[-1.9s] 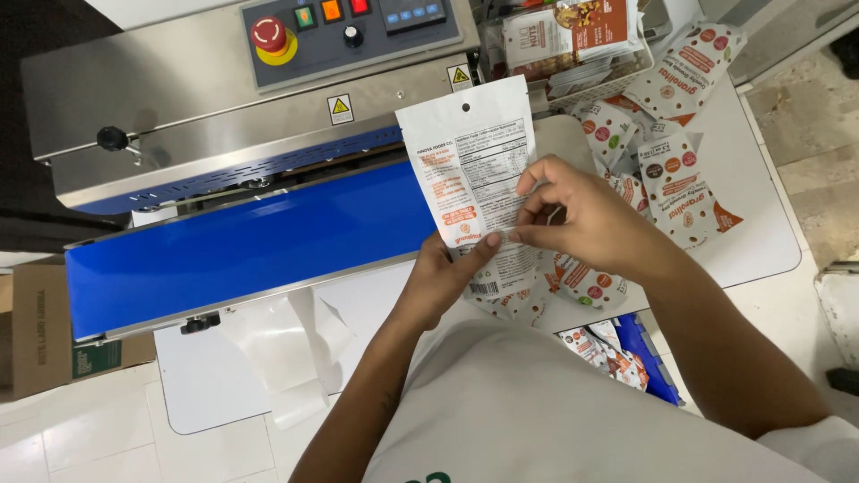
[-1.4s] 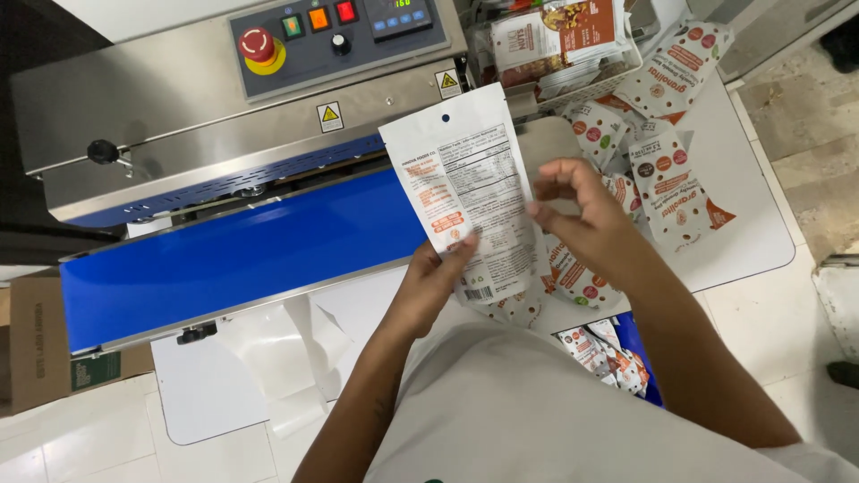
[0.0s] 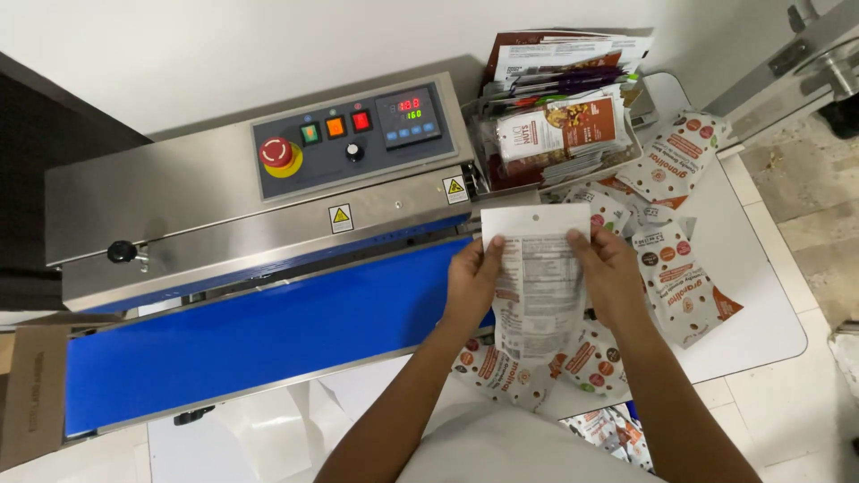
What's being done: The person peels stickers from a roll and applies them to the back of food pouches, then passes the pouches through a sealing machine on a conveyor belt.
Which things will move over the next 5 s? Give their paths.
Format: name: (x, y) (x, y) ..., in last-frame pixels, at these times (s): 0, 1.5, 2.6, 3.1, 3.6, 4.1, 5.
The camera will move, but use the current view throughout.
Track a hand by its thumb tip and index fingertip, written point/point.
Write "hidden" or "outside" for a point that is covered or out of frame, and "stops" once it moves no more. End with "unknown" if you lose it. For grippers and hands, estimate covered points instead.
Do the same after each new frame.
white granola pouch: (537, 279) (418, 341) outside outside outside outside hidden
white granola pouch: (679, 282) (685, 255) (449, 290) (463, 320) (492, 334) (482, 349) (471, 357)
small white sticker: hidden hidden (450, 348) (513, 352) (527, 293) (537, 248) (517, 308)
left hand: (496, 237)/(508, 259) (405, 317)/(407, 299) (496, 325)/(510, 294) (476, 334)/(475, 324) (527, 385)/(491, 346) (515, 415)/(486, 353) (434, 332)/(428, 315)
right hand: (567, 227)/(557, 239) (714, 299)/(707, 295) (468, 343)/(468, 337) (535, 350)/(527, 351) (558, 267)/(558, 265) (558, 252)/(548, 252) (534, 298)/(530, 297)

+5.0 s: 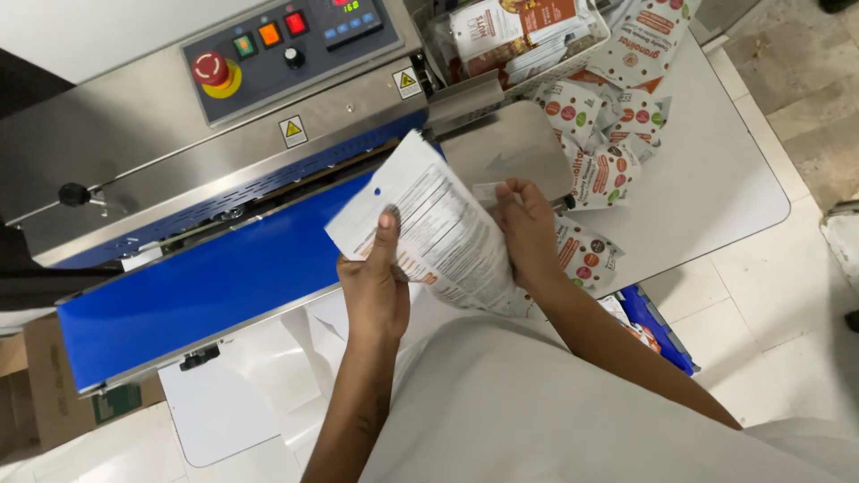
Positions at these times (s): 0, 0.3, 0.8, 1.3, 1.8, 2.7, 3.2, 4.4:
white granola pouch: (436, 231) (414, 227) (378, 245) (365, 249) (371, 251) (412, 206) (460, 137) (399, 189)
small white sticker: (487, 193) (499, 176) (469, 260) (457, 258) (457, 261) hidden hidden hidden
left hand: (395, 211)/(392, 202) (448, 240)/(441, 220) (441, 238)/(441, 237) (435, 237)/(435, 237) (467, 260)/(449, 242) (458, 232)/(455, 220) (468, 169)/(471, 169) (350, 174)/(355, 176)
right hand: (502, 179)/(499, 181) (517, 172)/(515, 176) (479, 256)/(484, 253) (468, 252)/(476, 248) (469, 251)/(477, 249) (473, 242)/(494, 182) (503, 127)/(500, 137) (416, 146)/(420, 145)

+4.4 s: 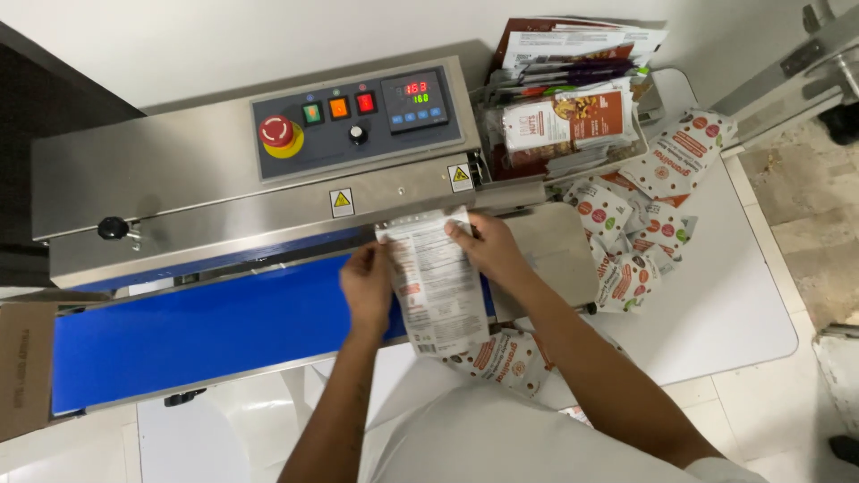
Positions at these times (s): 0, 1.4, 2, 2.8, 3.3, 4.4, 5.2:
white granola pouch: (435, 282) outside outside outside outside hidden hidden
white granola pouch: (625, 279) (586, 252) (464, 252) (460, 260) (477, 269) (468, 272) (474, 275)
small white sticker: hidden (419, 355) (430, 368) (547, 362) (502, 377) (544, 296) (486, 365)
left hand: (381, 239)/(385, 241) (525, 300)/(535, 269) (486, 320)/(506, 292) (441, 314)/(465, 307) (451, 337)/(485, 337) (433, 330)/(462, 368) (430, 327)/(464, 350)
right hand: (451, 229)/(455, 225) (520, 408)/(505, 392) (439, 369)/(447, 356) (550, 366)/(543, 357) (519, 382)/(511, 352) (557, 309)/(566, 290) (498, 366)/(498, 333)

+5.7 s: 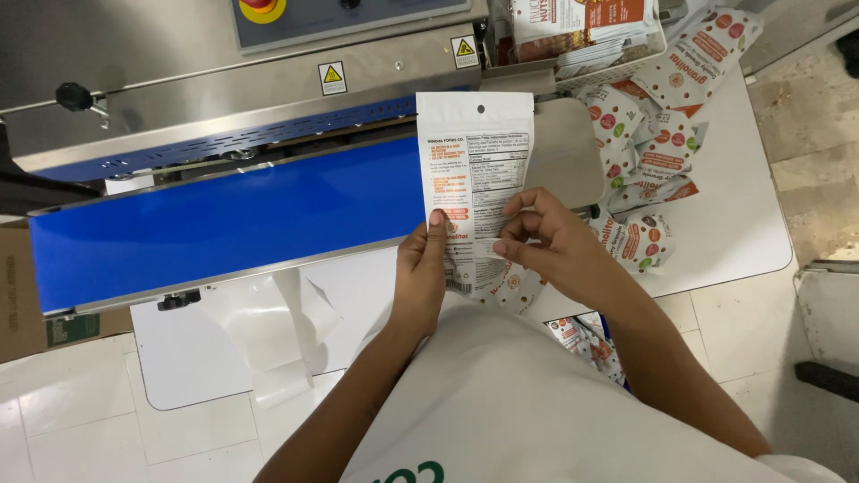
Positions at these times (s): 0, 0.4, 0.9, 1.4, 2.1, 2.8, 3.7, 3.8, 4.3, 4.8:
white granola pouch: (474, 188) (463, 190) (469, 195) (469, 198) (459, 195) (458, 195) (452, 182) (450, 181) (456, 174) (488, 173)
left hand: (438, 200)/(472, 223) (438, 204)/(472, 226) (441, 206)/(477, 227) (443, 208)/(475, 228) (483, 228)/(471, 230) (467, 218)/(465, 223) (487, 230)/(469, 215) (485, 229)/(467, 215) (490, 223)/(473, 215) (456, 125)/(473, 133)
right hand: (500, 248)/(502, 214) (505, 247)/(505, 214) (503, 250)/(501, 217) (500, 251)/(498, 219) (500, 248)/(505, 217) (523, 227)/(534, 201) (507, 227)/(511, 177) (501, 230)/(511, 177) (517, 224)/(514, 175) (535, 195)/(531, 160)

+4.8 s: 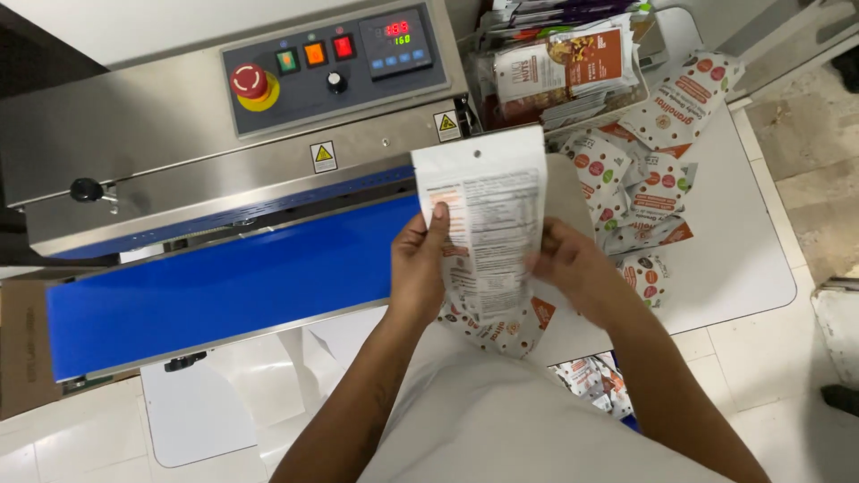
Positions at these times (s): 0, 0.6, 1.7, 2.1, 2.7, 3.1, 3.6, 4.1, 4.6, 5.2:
white granola pouch: (483, 221) (525, 237) (379, 224) stops
white sticker backing strip: (272, 389) (272, 389) (272, 389) (272, 389) (150, 446) (116, 464) outside (135, 465) outside (114, 482)
left hand: (442, 200)/(459, 205) (482, 176)/(495, 190) (217, 317)/(225, 306) (220, 432)/(204, 438) (95, 445)/(115, 439) (69, 463)/(99, 450) outside (125, 475)/(135, 472) outside (109, 471)/outside
right hand: (523, 261)/(519, 222) (551, 165)/(550, 174) (496, 231)/(494, 223) (363, 398)/(368, 385) outside/(173, 477) outside/(133, 482) outside outside outside/(109, 474) outside

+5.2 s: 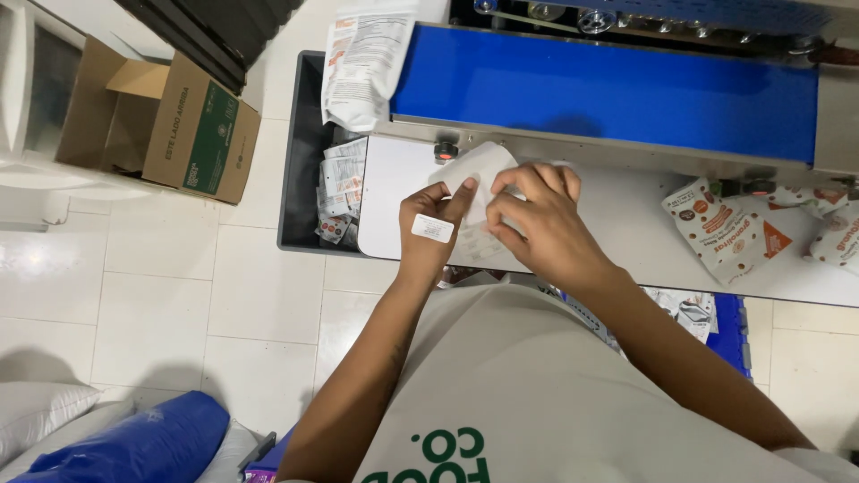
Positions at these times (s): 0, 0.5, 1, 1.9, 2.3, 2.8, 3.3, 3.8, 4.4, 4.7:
white sticker backing strip: (481, 195) (499, 180) (488, 180) (494, 186) (505, 173) (496, 168) (482, 178) (490, 160) (498, 201) (498, 201)
small white sticker: (432, 228) (447, 212) (431, 220) (446, 207) (443, 209) (441, 211) (442, 212) (440, 217) (436, 223) (448, 217)
small white sticker: hidden (463, 249) (442, 255) (448, 242) (484, 230) (448, 248) (448, 249) (489, 238) (440, 261) (454, 256)
small white sticker: hidden hidden hidden (491, 218) (444, 241) (410, 240) (408, 238) (450, 249) (402, 250) (412, 242)
small white sticker: hidden hidden hidden hidden hidden (522, 172) (514, 190) (502, 215) (522, 201) (528, 188)
left hand: (469, 185)/(468, 209) (482, 158)/(483, 175) (488, 168)/(485, 194) (485, 166)/(480, 184) (510, 193)/(485, 201) (499, 163)/(496, 177) (492, 181)/(485, 191) (507, 208)/(499, 204) (502, 185)/(496, 189) (499, 180)/(491, 190)
right hand: (490, 225)/(499, 225) (469, 245)/(501, 204) (504, 205)/(516, 179) (494, 228)/(509, 220) (481, 209)/(502, 142) (523, 193)/(539, 157) (510, 203)/(518, 205) (499, 213)/(506, 189) (527, 199)/(545, 148) (519, 203)/(523, 190)

